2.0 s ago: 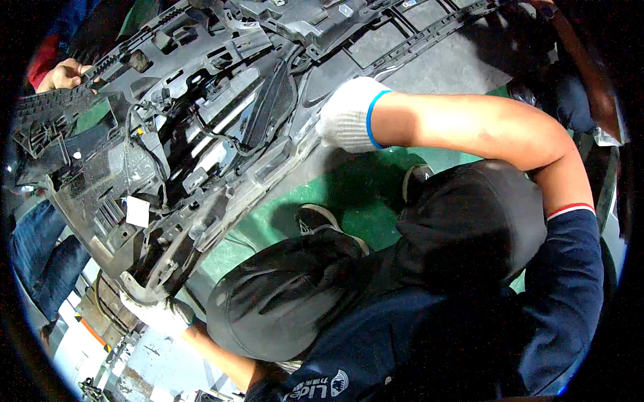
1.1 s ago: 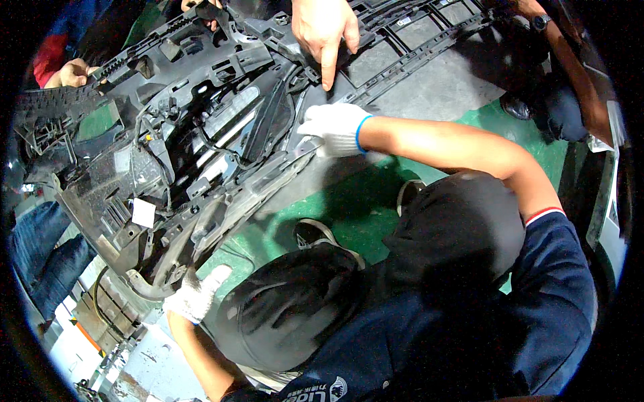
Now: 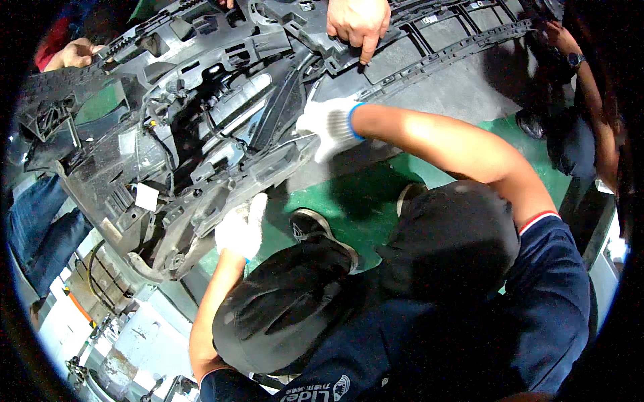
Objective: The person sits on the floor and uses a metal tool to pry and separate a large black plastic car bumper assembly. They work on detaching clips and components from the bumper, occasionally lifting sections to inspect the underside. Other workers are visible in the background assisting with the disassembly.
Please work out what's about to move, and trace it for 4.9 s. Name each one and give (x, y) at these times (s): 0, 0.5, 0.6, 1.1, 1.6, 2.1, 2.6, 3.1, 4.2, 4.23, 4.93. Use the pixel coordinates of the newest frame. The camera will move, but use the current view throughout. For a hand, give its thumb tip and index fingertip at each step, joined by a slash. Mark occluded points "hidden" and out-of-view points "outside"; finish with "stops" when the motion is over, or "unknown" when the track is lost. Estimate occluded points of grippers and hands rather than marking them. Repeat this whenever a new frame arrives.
metal pry tool: (297, 139) hidden hidden hidden hidden hidden hidden hidden hidden hidden (372, 83)
left hand: (263, 196)/(248, 205) (260, 193)/(247, 207) (260, 191)/(247, 207) (246, 195)/(245, 204) (254, 195)/(251, 197) (274, 200)/(267, 184) (289, 185)/(266, 176) (284, 188)/(277, 180) (284, 186)/(281, 176) (284, 185)/(282, 178) (276, 178)/(284, 170)
right hand: (320, 157)/(305, 132) (342, 147)/(336, 142) (345, 146)/(338, 142) (331, 163)/(328, 155) (328, 165)/(323, 156) (320, 164)/(317, 157) (341, 152)/(338, 144) (356, 134)/(353, 127) (318, 143)/(324, 137) (319, 143)/(326, 137) (382, 94)/(387, 88)

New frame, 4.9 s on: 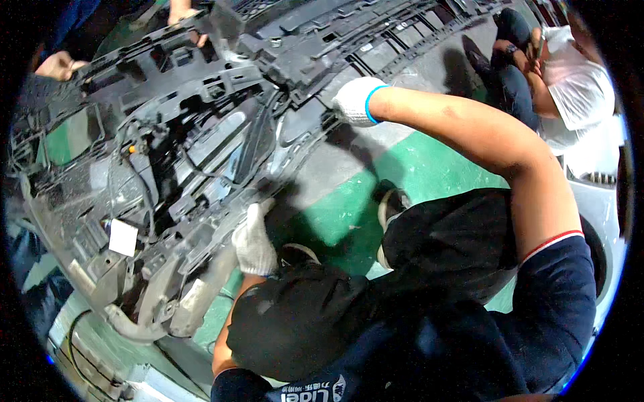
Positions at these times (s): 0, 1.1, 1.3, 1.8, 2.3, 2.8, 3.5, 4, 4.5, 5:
metal pry tool: (328, 109) (351, 86) (350, 85) (367, 88) (400, 85) (394, 79) (400, 78) stops
left hand: (257, 213)/(262, 205) (305, 159)/(275, 140) (303, 157)/(283, 143) (300, 159)/(284, 140) (309, 155)/(289, 132) (303, 157)/(290, 141) (301, 154)/(286, 137) (301, 156)/(286, 138) (303, 156)/(290, 142) (305, 156)/(291, 145)
right hand: (339, 116)/(341, 111) (363, 101)/(360, 98) (361, 99)/(359, 96) (374, 97)/(370, 94) (376, 95)/(370, 91) (367, 95)/(369, 92) (373, 97)/(378, 94) stops

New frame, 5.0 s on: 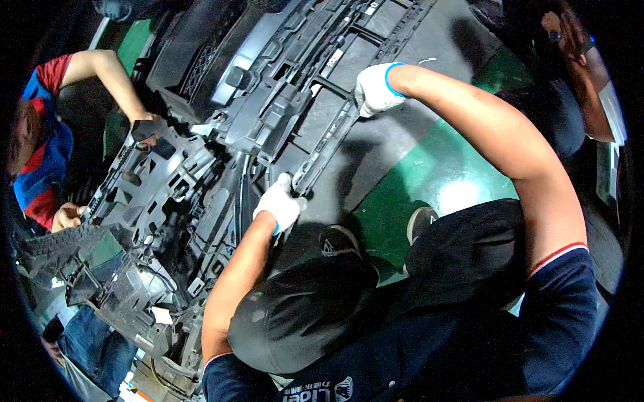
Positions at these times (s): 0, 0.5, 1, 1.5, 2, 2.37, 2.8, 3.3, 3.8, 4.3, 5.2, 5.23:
metal pry tool: (390, 79) (390, 81) (405, 85) (390, 71) (369, 83) (371, 80) (378, 76) (248, 287) (250, 270) (222, 262) (235, 242) (233, 242)
left hand: (302, 201)/(288, 189) (301, 201)/(287, 185) (296, 202)/(292, 186) (305, 201)/(287, 180) (282, 259)/(261, 234) (197, 308)/(176, 295) (185, 327)/(180, 319) (240, 332)/(220, 328) (240, 342)/(225, 336) (246, 356)/(230, 351) (153, 301)/(152, 298) (153, 302)/(150, 299)
right hand: (366, 117)/(368, 110) (364, 119)/(369, 112) (368, 114)/(366, 110) (387, 96)/(385, 82) (368, 88)/(355, 78) (371, 83)/(359, 75) (381, 82)/(363, 73) (256, 285)/(254, 281) (255, 263)/(254, 259) (229, 266)/(225, 253) (247, 242)/(242, 238) (243, 240)/(238, 236)

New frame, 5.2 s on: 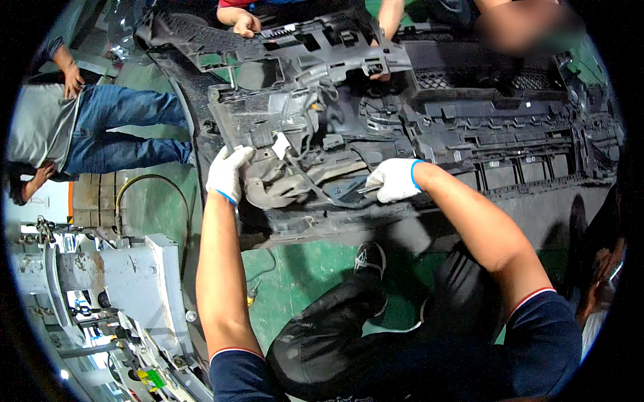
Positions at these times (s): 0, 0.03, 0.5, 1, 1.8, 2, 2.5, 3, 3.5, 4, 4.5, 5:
metal pry tool: (370, 188) (371, 187) (303, 127) (311, 139) (325, 161) (327, 160) (330, 162) (329, 163) (329, 161) (336, 153) hidden hidden
black plastic inner bumper support frame: (274, 100) (274, 101) (273, 82) (387, 68) (305, 113) (308, 112) (312, 111) (313, 113) (307, 111) (322, 112) (336, 97) (348, 89)
left hand: (250, 148)/(248, 145) (252, 148)/(248, 144) (290, 172)/(268, 137) (398, 224)/(326, 151) (316, 224)/(295, 171) (319, 220)/(297, 168) (319, 218)/(296, 166) (320, 220)/(301, 168) (316, 219)/(305, 171) (342, 209)/(309, 165) (328, 194)/(310, 164) (330, 187)/(312, 157)
right hand: (384, 196)/(373, 191) (384, 193)/(374, 188) (296, 156)/(300, 112) (375, 168)/(380, 127) (312, 192)/(318, 152) (315, 189)/(318, 153) (321, 184)/(325, 151) (320, 182)/(320, 152) (322, 177)/(320, 152) (329, 178)/(327, 143) (344, 166)/(336, 140) (350, 162)/(341, 138)

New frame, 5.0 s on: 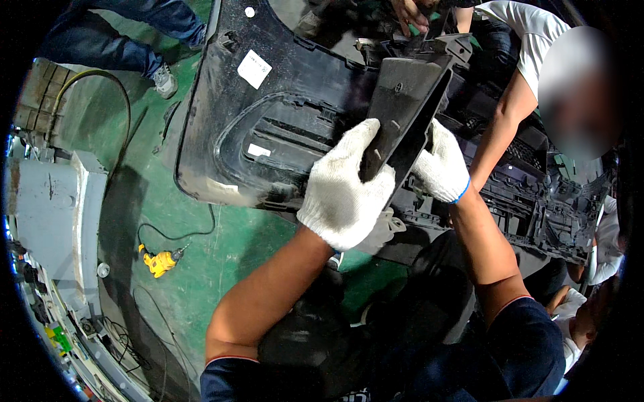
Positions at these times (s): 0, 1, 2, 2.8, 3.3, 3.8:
metal pry tool: hidden hidden (348, 201) (346, 215) (307, 244) (277, 270)
black plastic inner bumper support frame: (418, 80) (421, 69) (357, 83) (353, 57) (363, 50) (310, 3)
left hand: (383, 168)/(369, 126) (383, 153)/(375, 119) (279, 188)/(263, 152) (321, 193)/(279, 154) (252, 338)/(215, 263) outside/(136, 373)
right hand: (399, 150)/(395, 121) (407, 149)/(397, 127) (299, 190)/(338, 143) (300, 199)/(337, 147) (254, 280)/(294, 172) (212, 340)/(233, 214)

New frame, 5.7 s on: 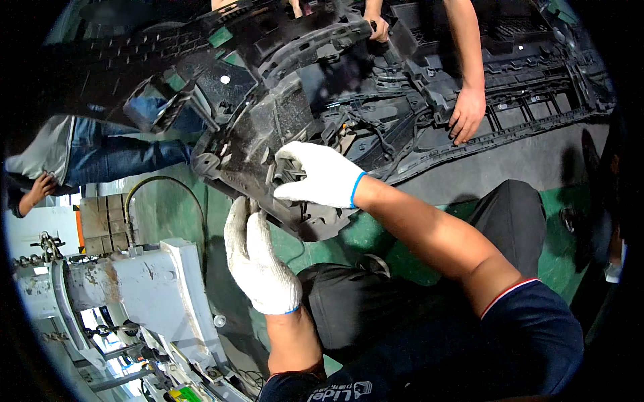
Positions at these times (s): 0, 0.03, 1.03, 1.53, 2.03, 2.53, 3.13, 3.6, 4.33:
metal pry tool: (292, 173) (292, 173) hidden hidden hidden (294, 185) (294, 185) (293, 143) (313, 132)
black plastic inner bumper support frame: (252, 100) (251, 100) (274, 95) (226, 135) (246, 84) (248, 97) (253, 101) (236, 117) (223, 133)
left hand: (246, 221)/(240, 202) (246, 220)/(240, 201) (263, 167)/(264, 155) (232, 58)/(235, 39) (249, 133)/(250, 100) (246, 187)/(252, 163) (248, 183)/(255, 158) (231, 203)/(231, 189) (224, 222)/(226, 209)
right hand: (281, 193)/(283, 155) (282, 190)/(283, 154) (283, 179)/(285, 155) (231, 83)/(228, 82) (260, 135)/(262, 122) (288, 198)/(292, 162) (290, 196)/(287, 163) (322, 150)/(312, 129) (316, 136)/(326, 110)

